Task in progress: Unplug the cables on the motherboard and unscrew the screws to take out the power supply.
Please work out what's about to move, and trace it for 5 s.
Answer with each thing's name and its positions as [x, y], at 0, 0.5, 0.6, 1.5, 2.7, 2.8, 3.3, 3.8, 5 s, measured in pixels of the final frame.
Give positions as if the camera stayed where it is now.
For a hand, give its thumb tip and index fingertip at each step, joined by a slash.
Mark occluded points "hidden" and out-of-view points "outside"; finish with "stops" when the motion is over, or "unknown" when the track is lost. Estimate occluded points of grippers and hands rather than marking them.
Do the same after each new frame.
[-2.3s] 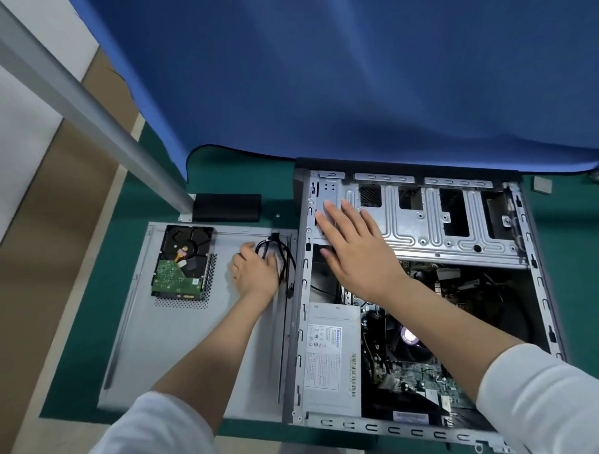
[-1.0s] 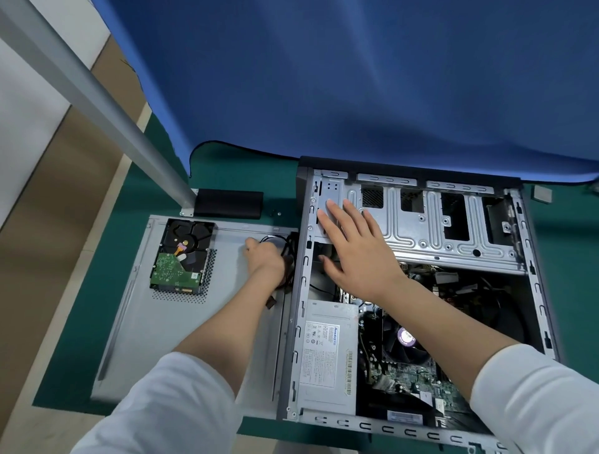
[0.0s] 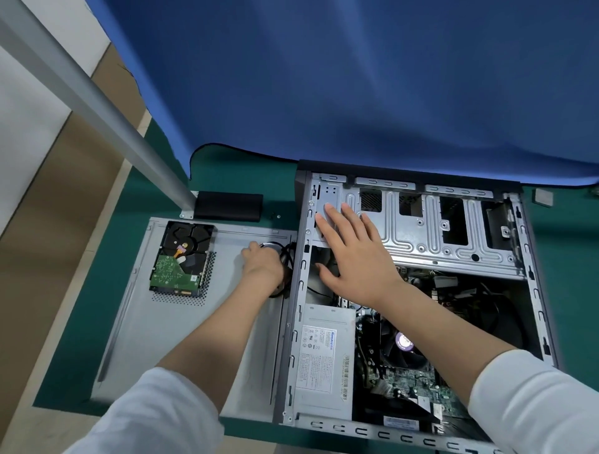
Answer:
silver screwdriver: hidden [292, 216] [300, 228] [327, 218] [381, 248] [386, 249] [418, 259] stops
hard drive with green circuit board: [183, 258] [183, 258] [183, 258] [161, 255] stops
black SATA cable: [285, 263] [262, 275] stops
left hand: [265, 267]/[265, 258] [287, 232]/[287, 241] [310, 239]/[310, 242] [176, 280]/[179, 236] [313, 264]/[312, 218] [316, 263]/[313, 223] [362, 304]/[360, 304] [400, 331]/[381, 312] [358, 292]/[353, 294]
right hand: [318, 264]/[321, 216] [306, 228]/[295, 243] [304, 222]/[289, 234] [325, 206]/[316, 221] [388, 264]/[370, 245] [399, 269]/[384, 247] [406, 338]/[407, 310] [415, 293]/[409, 305] [421, 330]/[418, 308]

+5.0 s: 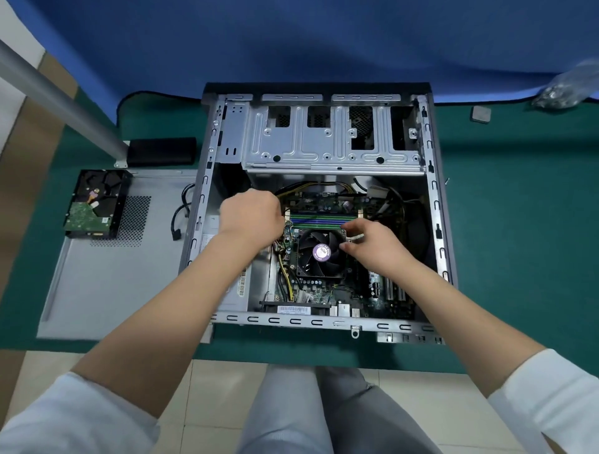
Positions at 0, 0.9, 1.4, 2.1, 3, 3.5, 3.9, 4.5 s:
silver screwdriver: [326, 168] [326, 168] [326, 168] [326, 168] [326, 168] [326, 168] [306, 168] [278, 166]
green RAM stick: [323, 215] [325, 215] [327, 216] [326, 216] [325, 214] [346, 188] [230, 166] [201, 251]
left hand: [275, 210]/[273, 215] [283, 206]/[282, 209] [280, 208]/[277, 207] [274, 209]/[270, 210] [275, 212]/[271, 213] [315, 180]/[313, 194] [233, 151]/[242, 162] [187, 241]/[196, 243]
right hand: [339, 242]/[340, 225] [371, 222]/[373, 218] [367, 207]/[366, 218] [365, 217]/[363, 225] [362, 206]/[356, 201] [386, 189]/[390, 197] [257, 185]/[268, 188] [259, 168]/[260, 163]

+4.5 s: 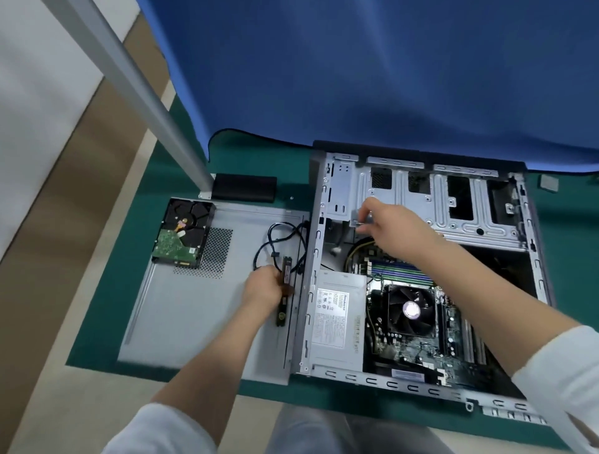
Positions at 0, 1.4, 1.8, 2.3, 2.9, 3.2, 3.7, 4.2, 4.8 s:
silver screwdriver: [374, 223] [403, 222] [395, 229] [366, 286] [322, 374] [312, 402] stops
green RAM stick: [284, 291] hidden hidden hidden [285, 325] stops
left hand: [273, 281]/[282, 284] [320, 225]/[312, 233] [319, 226]/[309, 235] [368, 287]/[374, 271] [337, 367]/[337, 355] [321, 392]/[319, 383] [313, 390]/[316, 378] [314, 386]/[315, 377] [312, 385]/[318, 379]
right hand: [361, 225]/[364, 221] [396, 223]/[403, 220] [392, 230]/[402, 227] [378, 309]/[388, 324] [321, 404]/[316, 397] [309, 425]/[297, 426] [307, 421]/[289, 428] [308, 415]/[292, 429] [304, 417]/[291, 429]

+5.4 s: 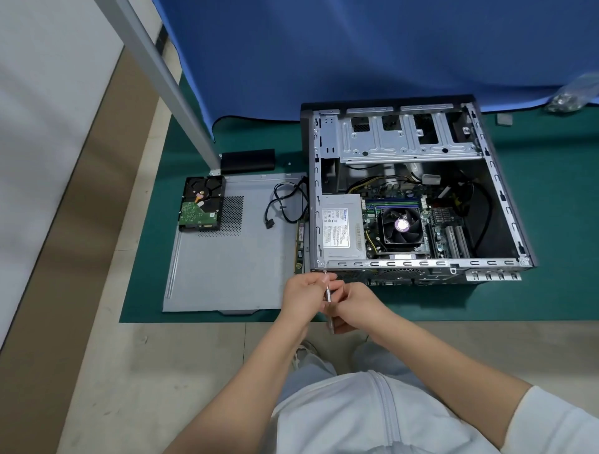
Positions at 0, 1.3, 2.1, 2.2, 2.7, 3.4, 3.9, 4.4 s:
silver screwdriver: [328, 303] [326, 306] [327, 308] [330, 309] [328, 307] [344, 240] [345, 221] [334, 179]
small silver screw: hidden hidden [325, 274] [325, 273] [326, 270] [321, 246] [320, 234] [303, 197]
left hand: [325, 275]/[336, 276] [330, 272]/[333, 275] [336, 276]/[328, 278] [333, 276]/[330, 278] [333, 267]/[333, 275] [317, 246]/[324, 244] [323, 230]/[336, 234] [296, 198]/[301, 197]
right hand: [317, 304]/[329, 306] [317, 307]/[316, 305] [314, 305]/[320, 305] [315, 304]/[317, 305] [313, 307]/[325, 303] [324, 250]/[323, 245] [318, 236]/[321, 234] [319, 182]/[316, 169]

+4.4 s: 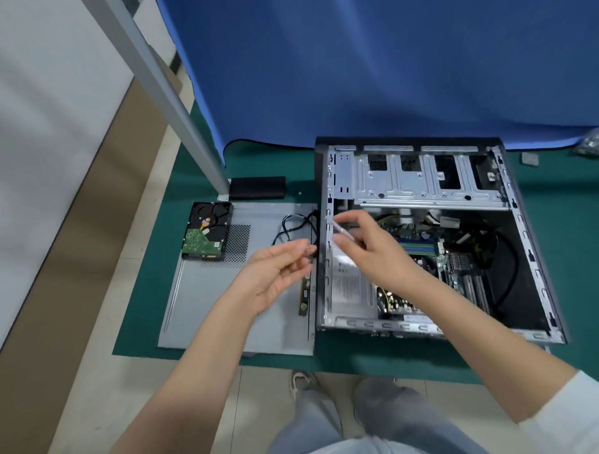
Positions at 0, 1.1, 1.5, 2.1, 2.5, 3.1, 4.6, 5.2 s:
silver screwdriver: [347, 234] [357, 175] [355, 176] [364, 184] [359, 269] [362, 353] [373, 375] [377, 376]
small silver screw: [313, 249] hidden hidden [305, 194] stops
left hand: [305, 251]/[310, 248] [296, 190]/[300, 191] [298, 190]/[300, 187] [313, 223]/[317, 221] [317, 263]/[319, 254] [319, 343]/[330, 340] [383, 338]/[386, 342] [382, 335]/[380, 338]
right hand: [331, 237]/[328, 221] [357, 182]/[352, 175] [357, 182]/[352, 175] [359, 185]/[361, 181] [354, 269]/[353, 272] [353, 352]/[357, 352] [370, 363]/[362, 368] [366, 368]/[358, 373]

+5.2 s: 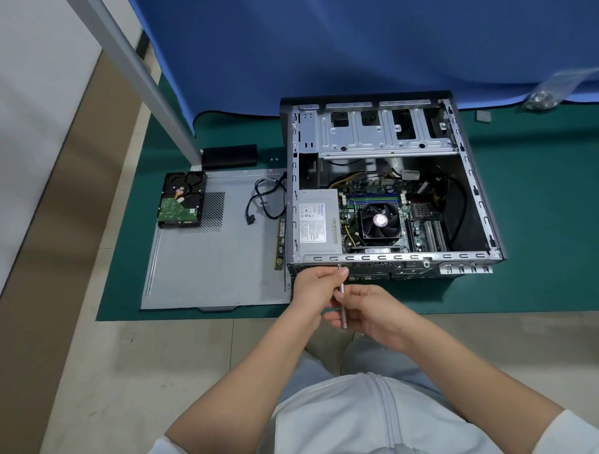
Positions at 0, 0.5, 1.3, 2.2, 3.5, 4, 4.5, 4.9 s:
silver screwdriver: [343, 301] [339, 300] [343, 301] [341, 302] [356, 290] [325, 243] [325, 198] [319, 137]
small silver screw: [340, 266] [339, 267] [340, 268] [340, 267] [342, 273] [301, 246] [305, 208] [289, 144]
left hand: [347, 267]/[345, 270] [354, 273]/[347, 277] [340, 271]/[354, 274] [342, 269]/[350, 270] [344, 270]/[345, 271] [297, 246]/[306, 245] [305, 205]/[313, 208] [290, 144]/[291, 142]
right hand: [333, 296]/[326, 299] [334, 302]/[332, 302] [330, 300]/[326, 303] [336, 306]/[330, 301] [352, 300]/[360, 293] [300, 251]/[301, 243] [306, 207]/[299, 203] [307, 141]/[305, 136]

